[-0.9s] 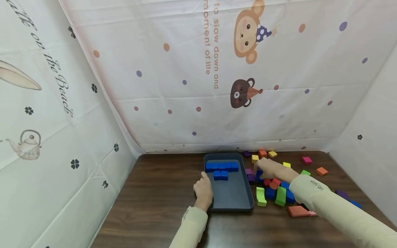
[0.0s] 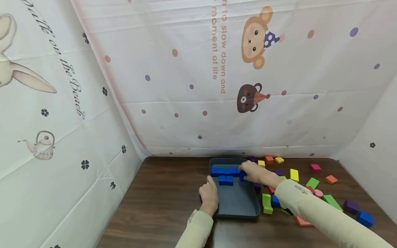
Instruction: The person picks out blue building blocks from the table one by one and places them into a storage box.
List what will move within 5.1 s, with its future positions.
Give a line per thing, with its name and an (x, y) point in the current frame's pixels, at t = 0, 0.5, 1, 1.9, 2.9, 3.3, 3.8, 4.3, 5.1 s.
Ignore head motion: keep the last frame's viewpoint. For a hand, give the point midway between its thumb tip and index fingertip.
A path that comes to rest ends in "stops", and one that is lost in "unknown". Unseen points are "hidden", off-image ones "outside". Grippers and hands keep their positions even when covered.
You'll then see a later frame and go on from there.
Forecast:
blue cube block: (243, 176) (236, 179) stops
blue cube block: (275, 201) hidden hidden (277, 200) (275, 191) (269, 179) (256, 172) (244, 175) (242, 180)
right hand: (243, 177) (238, 180) (238, 178) (277, 202) (274, 192) (270, 180) (257, 173) (246, 176) (244, 179)

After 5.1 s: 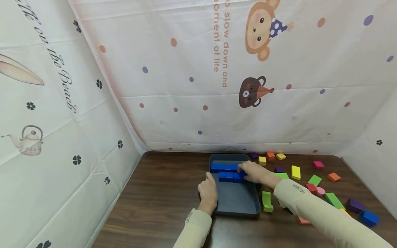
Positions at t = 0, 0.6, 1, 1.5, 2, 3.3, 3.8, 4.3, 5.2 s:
blue cube block: (295, 192) (295, 192) (290, 183) (283, 173) (252, 175) (230, 187) stops
blue cube block: (300, 203) (300, 203) (300, 203) (300, 203) (300, 203) (300, 203) (300, 203) (300, 203) (298, 190)
right hand: (245, 176) (292, 188) unknown

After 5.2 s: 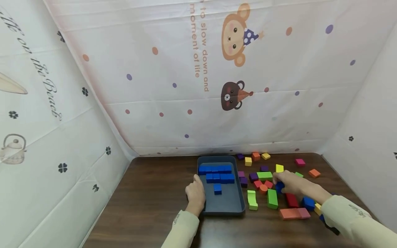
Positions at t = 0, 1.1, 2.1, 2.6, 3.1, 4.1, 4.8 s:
blue cube block: (280, 187) (231, 182) (224, 187) stops
blue cube block: (308, 203) (308, 203) (308, 203) (308, 203) (308, 203) (291, 182) (250, 172)
right hand: (280, 189) (232, 185) (224, 189) (256, 176) (307, 200) (292, 185) (249, 175)

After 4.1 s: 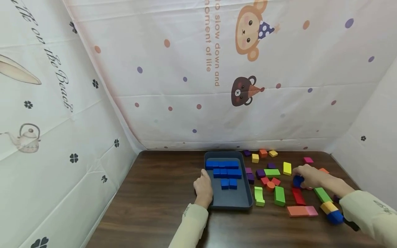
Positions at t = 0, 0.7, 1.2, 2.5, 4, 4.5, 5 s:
blue cube block: (298, 181) (257, 170) (238, 180) (239, 184) stops
blue cube block: (336, 217) hidden hidden hidden hidden (295, 190) (244, 190)
right hand: (300, 184) (257, 173) (240, 182) (239, 181) unknown

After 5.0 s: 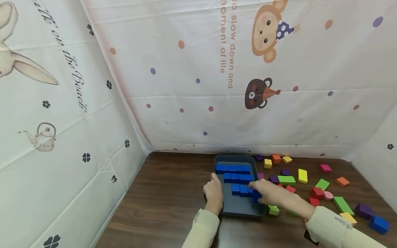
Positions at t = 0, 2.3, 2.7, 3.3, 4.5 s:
blue cube block: (256, 196) (249, 204) stops
blue cube block: (380, 225) hidden hidden (299, 175) (255, 198)

